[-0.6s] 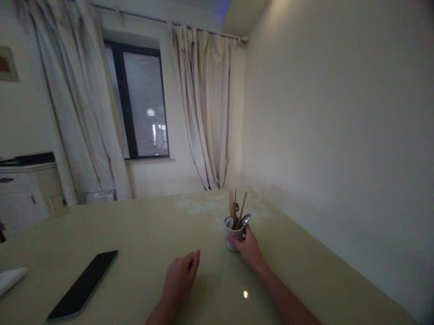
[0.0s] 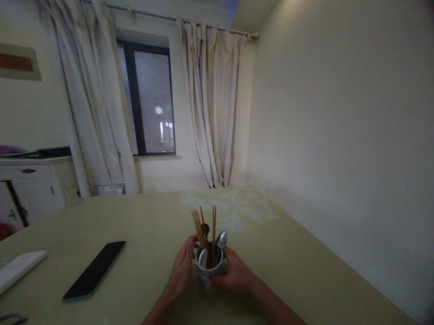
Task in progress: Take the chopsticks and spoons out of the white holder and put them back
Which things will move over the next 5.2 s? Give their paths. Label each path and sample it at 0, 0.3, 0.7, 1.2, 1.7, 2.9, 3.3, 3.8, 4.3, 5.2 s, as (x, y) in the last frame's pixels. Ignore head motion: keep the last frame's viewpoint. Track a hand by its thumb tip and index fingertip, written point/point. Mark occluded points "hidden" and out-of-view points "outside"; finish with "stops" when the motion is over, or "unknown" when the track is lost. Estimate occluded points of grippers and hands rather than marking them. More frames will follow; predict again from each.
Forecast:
bunch of wooden chopsticks: (203, 234) (199, 240) (206, 241) (198, 240) (170, 214) (173, 229) (174, 248) stops
oval metal spoon: (220, 244) (217, 247) (218, 247) (218, 244) (214, 239) (214, 239) (215, 239) (216, 240) (227, 235) (190, 231)
left hand: (194, 239)/(203, 234) (187, 220)/(203, 217) (214, 217)/(215, 210) (201, 221)/(204, 228) (161, 192)/(162, 190) (171, 236)/(176, 234) (174, 246)/(171, 239) (183, 236)/(193, 235) (203, 247)/(211, 244) (184, 237)/(188, 238)
right hand: (208, 293)/(206, 244) (206, 299)/(202, 251) (207, 297)/(203, 255) (206, 287)/(203, 250) (208, 288)/(206, 245) (208, 287)/(206, 248) (208, 286)/(207, 248) (214, 283)/(208, 241) (235, 228)/(235, 229) (224, 231)/(219, 236)

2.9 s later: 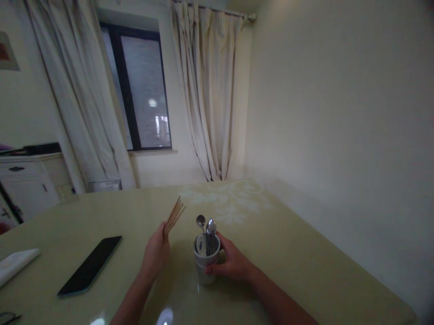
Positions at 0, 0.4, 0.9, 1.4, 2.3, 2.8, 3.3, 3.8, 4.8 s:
bunch of wooden chopsticks: (170, 223) (172, 241) stops
oval metal spoon: (211, 231) (212, 231) (213, 233) (224, 226) (187, 223) (166, 232) (169, 233) (173, 233) (173, 233)
long round-bowled metal spoon: (202, 227) (202, 227) (203, 228) (207, 229) (207, 229) (208, 228) (220, 222) (217, 217) (202, 232)
left hand: (169, 230)/(173, 227) (172, 239)/(169, 232) (180, 229)/(190, 228) (200, 239)/(208, 236) (181, 230)/(186, 230) (156, 235)/(160, 235) (157, 234)/(160, 231) (161, 236)/(166, 234) (198, 237)/(200, 239)
right hand: (205, 277)/(204, 240) (206, 276)/(204, 240) (211, 273)/(205, 233) (232, 220)/(232, 221) (221, 223)/(216, 228) (232, 225)/(209, 228) (249, 218)/(227, 209) (245, 219)/(230, 210) (223, 235)/(210, 224)

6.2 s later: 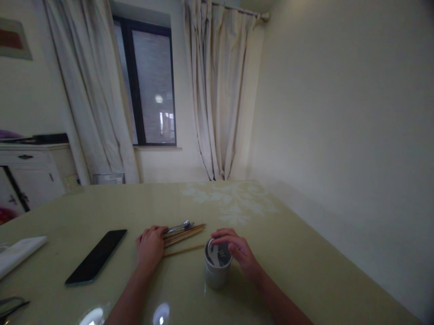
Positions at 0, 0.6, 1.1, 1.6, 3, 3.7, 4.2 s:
bunch of wooden chopsticks: (176, 239) (176, 239) (180, 241) (183, 239) (183, 241) (183, 241) (187, 238)
oval metal spoon: (176, 229) (176, 229) (184, 231) (184, 232) (189, 231) stops
long round-bowled metal spoon: (178, 229) (179, 230) (185, 230) (185, 231) (196, 227) stops
white ceramic soup spoon: (214, 252) (218, 254) (218, 257) (218, 257) (164, 226) (165, 228) (167, 230)
left hand: (158, 234)/(167, 229) (164, 234)/(171, 233) (183, 251)/(179, 235) (179, 244)/(180, 238) (154, 225)/(154, 226) (178, 233)/(180, 232) (183, 243)/(182, 246)
right hand: (231, 243)/(213, 244) (231, 248)/(215, 244) (224, 275)/(211, 252) (223, 273)/(212, 251) (233, 234)/(215, 236) (224, 241)/(216, 248) (226, 241)/(216, 248)

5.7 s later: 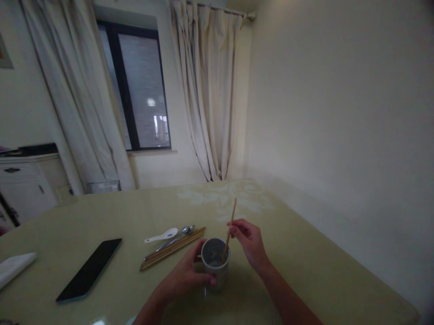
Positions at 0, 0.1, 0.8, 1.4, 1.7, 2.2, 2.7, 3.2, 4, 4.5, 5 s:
wooden chopstick: (230, 229) (224, 231) (210, 234) stops
wooden chopstick: hidden hidden hidden (182, 252) (197, 251) (250, 217) (231, 229) (211, 234) stops
wooden chopstick: hidden hidden hidden hidden hidden hidden hidden (182, 249) (233, 221) (236, 224) (221, 231)
left hand: (218, 286)/(217, 246) (216, 286)/(217, 247) (181, 248)/(181, 249) (192, 244)/(195, 247) (204, 248)/(211, 244) (183, 242)/(188, 241) (184, 245)/(187, 247) (185, 245)/(189, 247) (190, 238)/(195, 238) (187, 238)/(189, 242) (180, 245)/(182, 240)
right hand: (229, 226)/(226, 225) (226, 228)/(222, 230) (218, 231)/(219, 244) (215, 241)/(214, 247) (212, 239)/(210, 241) (265, 207)/(263, 210) (236, 220)/(233, 214) (221, 231)/(220, 228) (236, 216)/(234, 220) (241, 215)/(241, 205) (219, 234)/(216, 223)

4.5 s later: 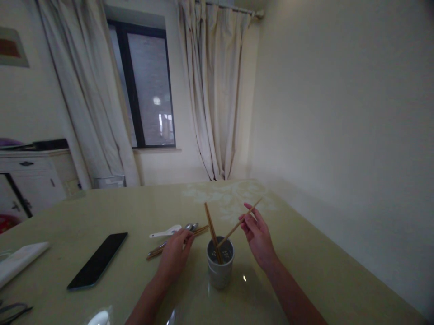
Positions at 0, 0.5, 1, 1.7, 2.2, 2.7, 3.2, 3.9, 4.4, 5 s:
wooden chopstick: (239, 223) (224, 230) (220, 232) hidden hidden hidden hidden hidden hidden hidden
wooden chopstick: hidden hidden (184, 242) (210, 241) (255, 213) (234, 223) (228, 227) (228, 228) hidden hidden
wooden chopstick: hidden hidden hidden hidden hidden hidden hidden hidden (180, 243) (189, 250)
left hand: (191, 235)/(193, 239) (183, 242)/(185, 237) (183, 242)/(186, 242) (208, 245)/(215, 246) (189, 236)/(194, 235) (211, 241)/(215, 239) (217, 246)/(224, 241) (200, 242)/(206, 238) (182, 240)/(182, 242) (196, 244)/(198, 246)
right hand: (245, 215)/(245, 205) (223, 232)/(220, 222) (223, 230)/(218, 233) (218, 234)/(216, 240) (262, 209)/(263, 207) (233, 224)/(230, 219) (226, 229)/(225, 230) (231, 224)/(227, 231) (224, 231)/(222, 242) (221, 240)/(217, 246)

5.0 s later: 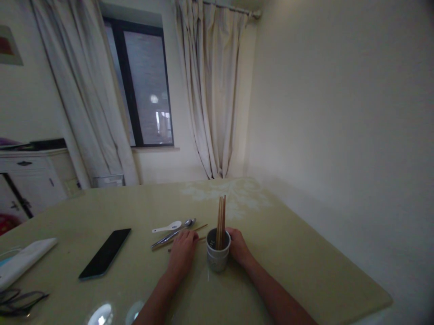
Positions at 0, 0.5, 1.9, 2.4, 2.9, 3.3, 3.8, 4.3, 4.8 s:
wooden chopstick: (189, 244) (214, 233) (249, 223) (232, 227) (232, 226) (231, 225) (227, 227) hidden hidden
wooden chopstick: (182, 236) (182, 236) (182, 236) (182, 236) (182, 236) (181, 237) (190, 237) (213, 237) (258, 220)
left hand: (195, 238)/(197, 240) (207, 238)/(213, 239) (199, 230)/(213, 232) (212, 237)/(221, 240) (195, 231)/(197, 233) (183, 239)/(186, 232) (190, 237)/(195, 237) (212, 243)/(220, 239) (174, 236)/(178, 227)
right hand: (218, 234)/(215, 240) (218, 231)/(215, 233) (257, 214)/(256, 211) (231, 224)/(230, 217) (232, 225)/(228, 224) (230, 226)/(230, 225) (235, 223)/(230, 226) (221, 232)/(220, 235) (272, 213)/(271, 214)

